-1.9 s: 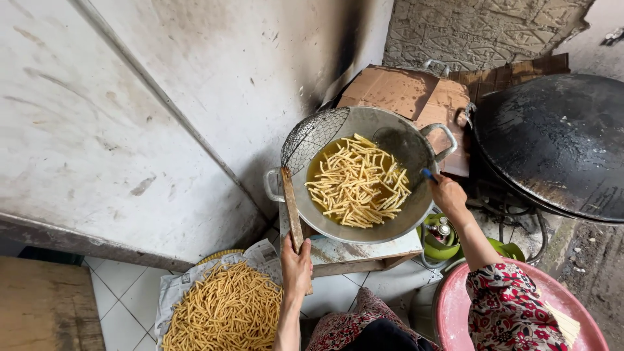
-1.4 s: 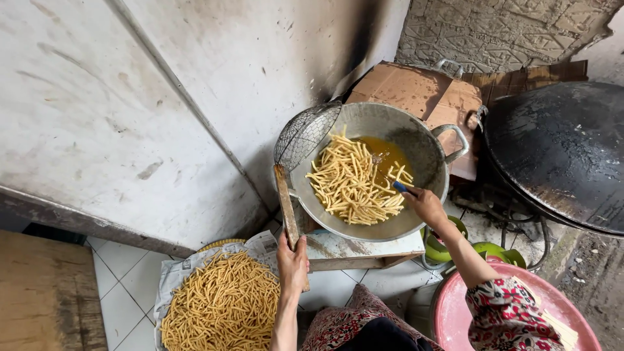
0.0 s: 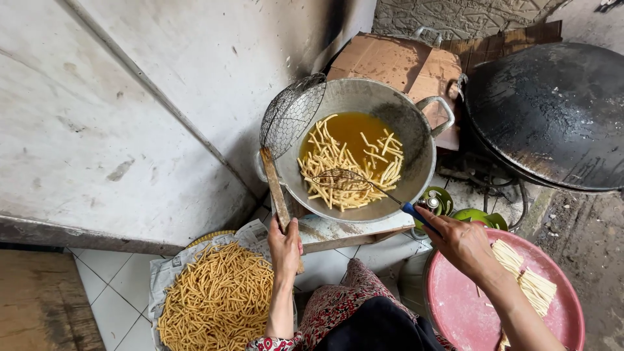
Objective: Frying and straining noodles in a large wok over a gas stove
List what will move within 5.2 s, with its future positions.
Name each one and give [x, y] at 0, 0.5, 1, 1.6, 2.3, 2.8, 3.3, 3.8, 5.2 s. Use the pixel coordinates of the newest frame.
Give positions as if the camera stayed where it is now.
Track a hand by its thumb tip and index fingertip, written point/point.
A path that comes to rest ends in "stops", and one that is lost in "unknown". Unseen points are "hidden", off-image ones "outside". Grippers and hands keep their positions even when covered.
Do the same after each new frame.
small wire skimmer with blue handle: [395, 200] [401, 202] [417, 181] [427, 169] [391, 186] [379, 179] [386, 196] [380, 203] [423, 136]
batch of fried noodle sticks: [347, 173] [351, 166] [352, 159] [353, 160] [344, 164] [341, 165] [340, 168] [348, 164] [349, 159]
right hand: [425, 227]/[415, 207] [426, 225]/[416, 207] [434, 203]/[429, 185] [438, 190]/[438, 173] [398, 193]/[395, 197] [392, 207]/[392, 189] [406, 227]/[402, 201] [403, 229]/[397, 206] [430, 157]/[434, 140]

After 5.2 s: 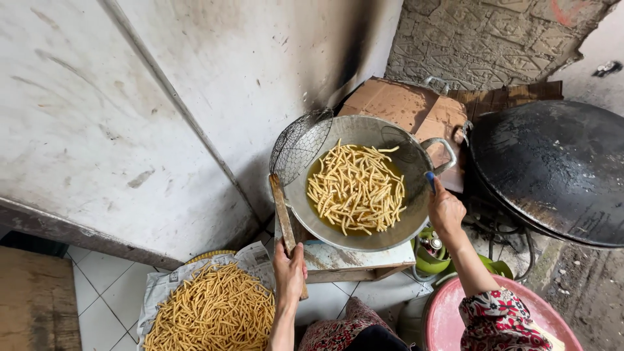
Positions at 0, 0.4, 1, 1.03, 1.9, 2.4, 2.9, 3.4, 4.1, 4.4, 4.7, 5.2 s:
large wire strainer with wooden handle: [276, 181] [271, 180] [270, 179] [270, 179] [321, 161] [345, 173] [326, 163] [349, 176] [347, 169] [346, 168] [338, 167] [329, 167]
small wire skimmer with blue handle: [428, 174] [393, 171] [367, 173] [366, 174] [426, 218] [424, 223] [420, 213] [422, 202] [425, 194] [425, 193] [424, 198] [428, 202]
batch of fried noodle sticks: [356, 189] [357, 191] [353, 196] [352, 197] [368, 200] [367, 200] [363, 197] [367, 202] [366, 198] stops
left hand: [302, 245]/[300, 241] [300, 244]/[293, 233] [299, 242]/[294, 233] [299, 242]/[293, 233] [325, 220]/[321, 212] [332, 236]/[328, 222] [315, 243]/[308, 226] [322, 260]/[317, 236] [319, 253]/[313, 230] [316, 251]/[314, 230] [316, 250]/[312, 230] [312, 249]/[304, 228]
right hand: [434, 194]/[438, 178] [406, 187]/[404, 172] [381, 184]/[375, 169] [384, 186]/[376, 171] [465, 246]/[454, 224] [461, 252]/[451, 230] [454, 242]/[445, 222] [444, 226]/[435, 203] [446, 215]/[438, 196] [449, 216]/[440, 197] [445, 221]/[438, 203] [447, 228]/[443, 209]

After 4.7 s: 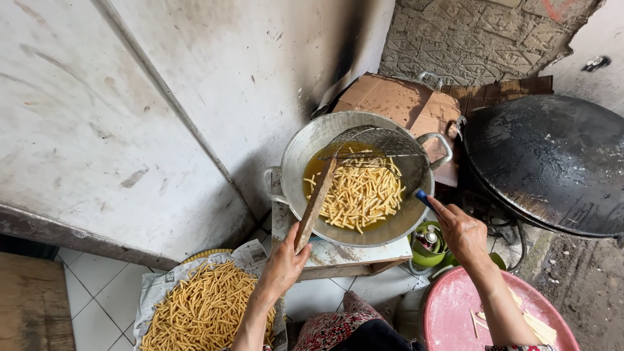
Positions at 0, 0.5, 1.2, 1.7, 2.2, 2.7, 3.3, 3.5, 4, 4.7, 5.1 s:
large wire strainer with wooden handle: [331, 164] [322, 164] [310, 165] [302, 166] [290, 167] [283, 168] [277, 169] [275, 168] [273, 161] [305, 156] [336, 172]
small wire skimmer with blue handle: [417, 192] [421, 197] [411, 203] [412, 206] [434, 196] [411, 184] [416, 180] [421, 169] [369, 171] [387, 213] [394, 225]
batch of fried noodle sticks: [359, 193] [358, 191] [356, 188] [356, 188] [356, 188] [354, 189] [350, 193] [352, 192] [345, 193] [355, 195] [357, 196]
left hand: [311, 247]/[306, 228] [307, 247]/[299, 226] [308, 246]/[300, 232] [304, 246]/[298, 232] [300, 243]/[292, 228] [300, 242]/[292, 229] [296, 242]/[289, 229] [295, 241]/[290, 232] [292, 233]/[289, 229] [312, 215]/[298, 202] [319, 236]/[316, 225]
right hand: [438, 215]/[431, 197] [440, 221]/[436, 203] [434, 235]/[427, 215] [432, 236]/[426, 216] [441, 220]/[448, 205] [416, 198]/[421, 192] [424, 201]/[429, 186] [428, 188]/[432, 175] [383, 186]/[380, 170] [417, 241]/[404, 222] [424, 255]/[413, 230]

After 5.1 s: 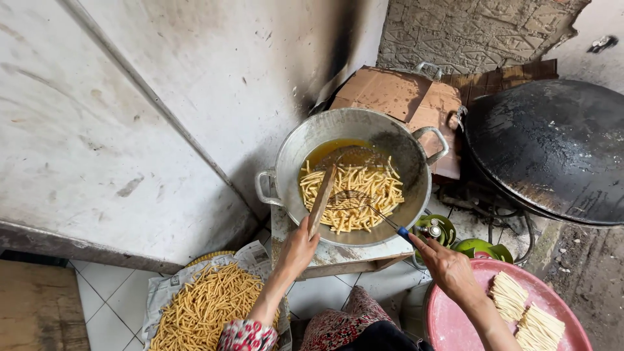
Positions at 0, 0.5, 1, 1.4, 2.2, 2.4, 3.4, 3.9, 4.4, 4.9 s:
large wire strainer with wooden handle: [331, 171] [308, 162] [308, 169] [295, 167] [291, 185] [293, 191] [309, 209] [322, 215] [329, 218] [330, 215]
small wire skimmer with blue handle: [392, 223] [391, 229] [391, 231] [393, 230] [384, 224] [387, 221] [393, 205] [441, 180] [431, 181] [419, 195]
batch of fried noodle sticks: [353, 195] [353, 196] [353, 196] [357, 196] [364, 183] [365, 182] [366, 181] [368, 186] [365, 185] [357, 182]
left hand: [316, 236]/[313, 225] [291, 232]/[285, 214] [289, 230]/[282, 213] [286, 223]/[281, 216] [282, 214]/[285, 221] [288, 218]/[288, 226] [309, 236]/[306, 237] [334, 239]/[331, 243] [345, 232]/[342, 239] [350, 230]/[346, 236]
right hand: [424, 252]/[411, 228] [425, 260]/[413, 236] [427, 264]/[414, 239] [424, 262]/[417, 239] [409, 251]/[399, 230] [405, 244]/[397, 227] [413, 231]/[405, 215] [444, 209]/[448, 193] [433, 203]/[439, 187] [419, 209]/[422, 205]

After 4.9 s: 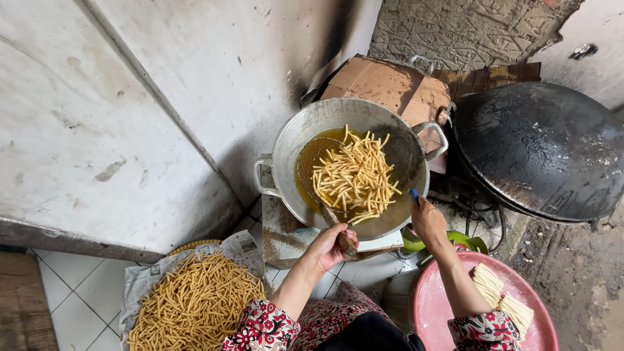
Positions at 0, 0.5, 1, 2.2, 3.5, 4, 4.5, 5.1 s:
large wire strainer with wooden handle: [325, 208] [331, 201] [323, 196] stops
small wire skimmer with blue handle: [412, 191] [392, 187] [423, 163] [410, 181] [381, 194] [400, 182] [402, 182] [399, 188]
batch of fried noodle sticks: [356, 175] [351, 168] [350, 170] [352, 173] [342, 170] stops
left hand: [345, 224]/[340, 229] [341, 215]/[337, 218] [333, 195]/[330, 204] [317, 205]/[317, 207] [328, 214]/[335, 214] [315, 211]/[323, 214] [320, 201]/[320, 210] [320, 204]/[324, 210]
right hand: [412, 205]/[415, 201] [394, 210]/[399, 197] [419, 184]/[428, 173] [414, 205]/[416, 187] [380, 219]/[387, 207] [405, 207]/[410, 188] [402, 199]/[405, 191] [412, 213]/[411, 194]

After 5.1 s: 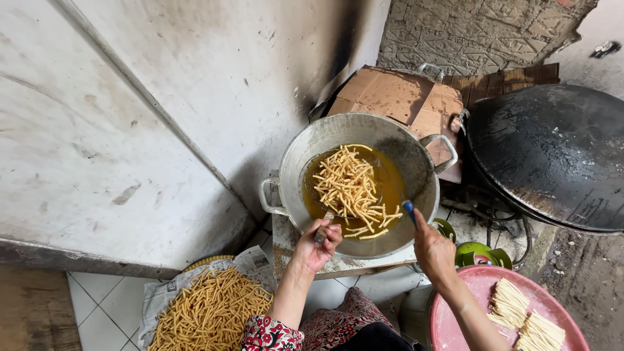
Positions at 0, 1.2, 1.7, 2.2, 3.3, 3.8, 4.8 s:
large wire strainer with wooden handle: [330, 214] [325, 222] [330, 223] [327, 212] [322, 207] [324, 207] [314, 199]
small wire skimmer with blue handle: [406, 202] [398, 189] [413, 192] [436, 204] [420, 243] [419, 221] [425, 228]
batch of fried noodle sticks: [348, 184] [349, 193] [352, 189] [344, 175] [336, 171] [337, 174] [329, 161]
left hand: [325, 221]/[330, 226] [317, 238]/[316, 239] [320, 246]/[327, 247] [316, 243]/[326, 241] [315, 233]/[321, 232] [317, 233]/[326, 231] [306, 229]/[315, 227]
right hand: [420, 227]/[419, 209] [419, 216]/[410, 194] [424, 219]/[426, 199] [444, 226]/[451, 212] [467, 255]/[454, 250] [446, 233]/[439, 227] [433, 247]/[433, 238]

